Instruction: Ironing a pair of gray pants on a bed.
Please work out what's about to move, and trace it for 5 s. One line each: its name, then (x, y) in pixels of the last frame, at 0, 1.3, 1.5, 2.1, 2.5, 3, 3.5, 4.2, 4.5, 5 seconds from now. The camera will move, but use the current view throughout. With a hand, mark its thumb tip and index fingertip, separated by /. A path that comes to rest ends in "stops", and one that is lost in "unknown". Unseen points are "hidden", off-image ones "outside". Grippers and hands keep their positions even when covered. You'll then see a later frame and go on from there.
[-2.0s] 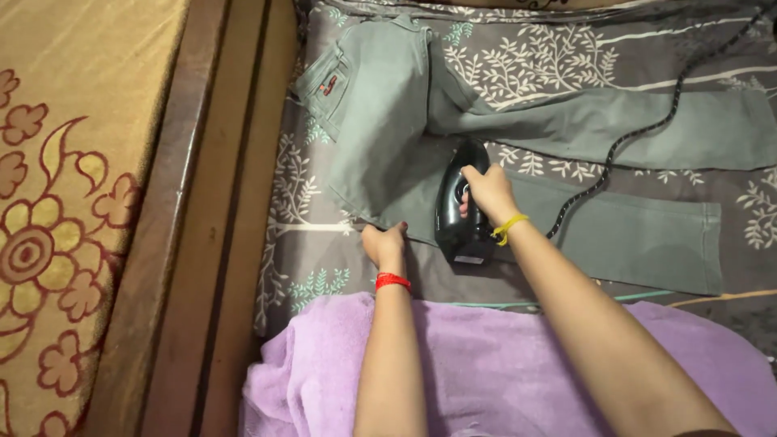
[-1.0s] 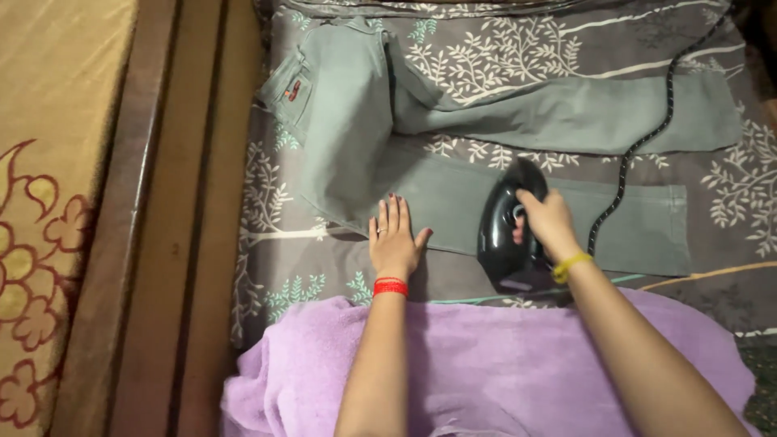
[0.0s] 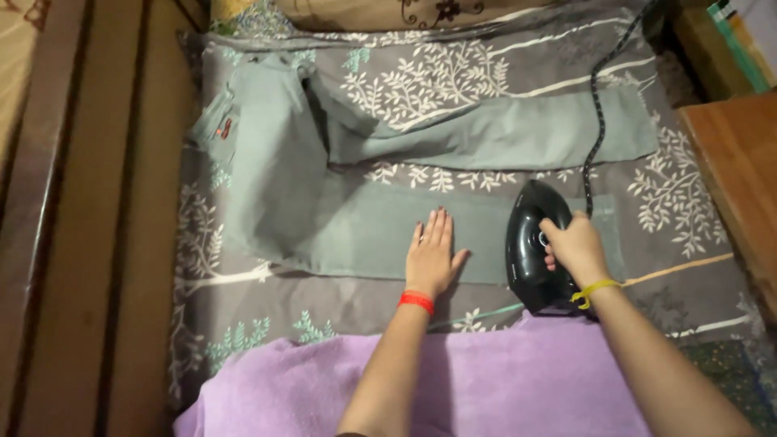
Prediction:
black corded iron: (541, 246) (687, 223) (769, 216) (775, 251) outside outside outside outside stops
left hand: (467, 251)/(446, 213) (465, 252)/(441, 219) (521, 272)/(506, 233) (556, 282)/(549, 241) (567, 274)/(553, 240) (572, 278)/(560, 229) (562, 289)/(555, 240) (409, 296)/(422, 274) (314, 288)/(312, 263) (317, 270)/(311, 245)
right hand: (543, 221)/(557, 227) (664, 227)/(676, 229) (734, 232)/(759, 237) outside outside (766, 254)/outside (769, 249)/outside (598, 251)/(606, 248) (494, 304)/(498, 292) (478, 334)/(478, 296)

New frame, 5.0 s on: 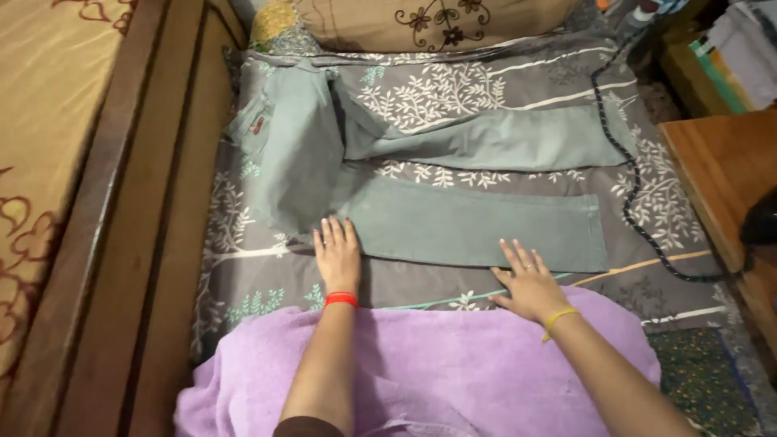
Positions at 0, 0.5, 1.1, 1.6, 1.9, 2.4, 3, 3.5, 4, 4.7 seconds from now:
gray pants: (386, 209) (393, 191) (450, 155) (417, 173) (417, 173) (420, 172) (421, 154) (407, 233) (422, 227) (404, 231)
left hand: (347, 238)/(343, 217) (365, 215)/(360, 182) (451, 220)/(455, 176) (345, 218)/(334, 206) (313, 210)/(322, 209) (323, 189)/(332, 186) (286, 168)/(294, 161) (279, 263)/(270, 271) (399, 229)/(407, 201) (487, 183)/(481, 173)
right hand: (490, 298)/(491, 266) (517, 255)/(535, 243) (650, 188)/(732, 194) (488, 243)/(490, 241) (479, 231)/(461, 236) (489, 222)/(484, 223) (564, 207)/(571, 218) (511, 263)/(506, 266) (537, 233)/(528, 229) (518, 255)/(512, 256)

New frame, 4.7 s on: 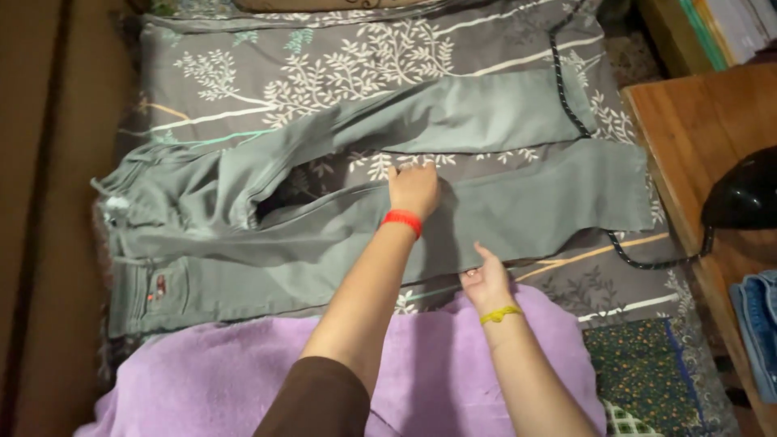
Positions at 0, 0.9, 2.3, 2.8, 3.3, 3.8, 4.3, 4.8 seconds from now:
gray pants: (352, 231) (352, 233) (365, 219) stops
left hand: (435, 181)/(428, 168) (474, 188)/(472, 179) (346, 219)/(345, 186) (330, 202)/(338, 177) (366, 248)/(353, 204) (316, 236)/(304, 216) (335, 248)/(308, 204) (339, 237)/(318, 206)
right hand: (478, 248)/(472, 249) (484, 253)/(483, 249) (383, 261)/(395, 221) (387, 261)/(393, 224) (410, 234)/(428, 200) (353, 220)/(358, 210) (352, 207)/(354, 200) (382, 209)/(386, 207)

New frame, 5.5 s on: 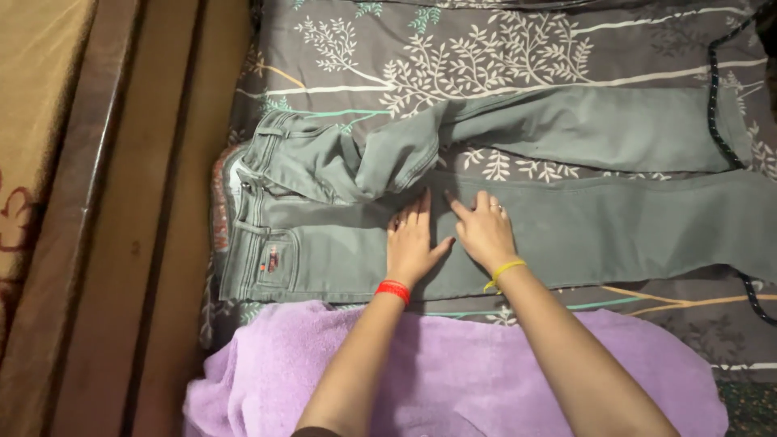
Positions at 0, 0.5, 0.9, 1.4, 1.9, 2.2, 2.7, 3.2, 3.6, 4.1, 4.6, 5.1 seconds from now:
gray pants: (452, 222) (452, 222) (452, 222) (452, 222) (452, 222) (452, 222) (452, 222) (452, 222) (452, 222) (452, 222) (438, 207) (415, 201)
left hand: (452, 241)/(424, 189) (452, 240)/(423, 191) (451, 239)/(424, 191) (443, 236)/(424, 193) (430, 230)/(400, 198) (434, 235)/(402, 198) (438, 244)/(410, 199) (418, 259)/(404, 220) (396, 272)/(387, 247) (373, 253)/(348, 213) (387, 239)/(357, 202) (388, 232)/(352, 199)
right hand: (461, 223)/(448, 195) (458, 236)/(458, 209) (447, 227)/(456, 197) (440, 232)/(447, 200) (448, 232)/(461, 208) (445, 225)/(451, 214) (460, 212)/(467, 211) (533, 241)/(541, 251) (651, 268)/(716, 266) (470, 199)/(470, 201) (424, 148)/(415, 141) (460, 92)/(406, 87)

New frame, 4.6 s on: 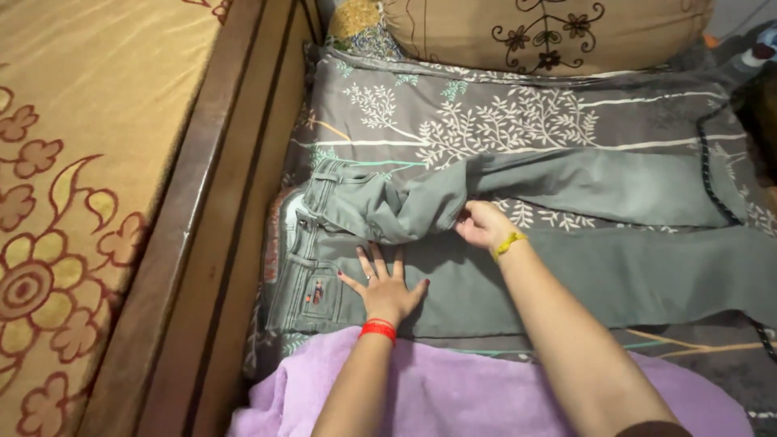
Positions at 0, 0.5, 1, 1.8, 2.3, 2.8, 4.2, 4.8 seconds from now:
gray pants: (467, 255) (459, 249) (461, 256) (471, 263) (471, 263) (470, 271) (492, 277) (492, 277)
left hand: (428, 284)/(399, 248) (429, 277)/(394, 244) (416, 260)/(389, 239) (423, 261)/(402, 228) (445, 289)/(431, 247) (526, 348)/(517, 288) (542, 298)/(547, 267) (560, 276)/(561, 244)
right hand: (458, 201)/(449, 193) (507, 155)/(454, 148) (459, 169)/(429, 170) (500, 239)/(513, 223) (543, 252)/(564, 221) (606, 320)/(648, 336) (564, 316)/(596, 289) (552, 333)/(578, 307)

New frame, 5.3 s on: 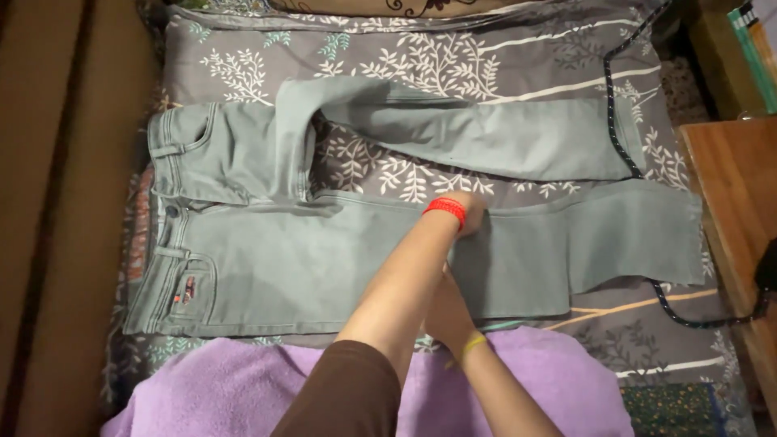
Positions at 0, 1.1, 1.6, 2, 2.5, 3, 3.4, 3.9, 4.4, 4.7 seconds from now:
gray pants: (376, 240) (377, 243) (377, 243) (375, 225) (380, 237) stops
left hand: (452, 232)/(462, 225) (341, 255)/(325, 214) (335, 218)/(315, 199) (329, 176)/(314, 181) (338, 219)/(321, 181) (368, 256)/(365, 212) (276, 237)/(257, 204) (298, 252)/(281, 214) (318, 248)/(281, 213) (374, 287)/(364, 245)
right hand: (404, 297)/(402, 266) (407, 266)/(419, 225) (350, 255)/(354, 215) (353, 251)/(361, 213) (353, 252)/(362, 215) (403, 259)/(422, 219) (443, 251)/(468, 220) (367, 258)/(376, 218) (431, 245)/(462, 219) (396, 277)/(405, 238)

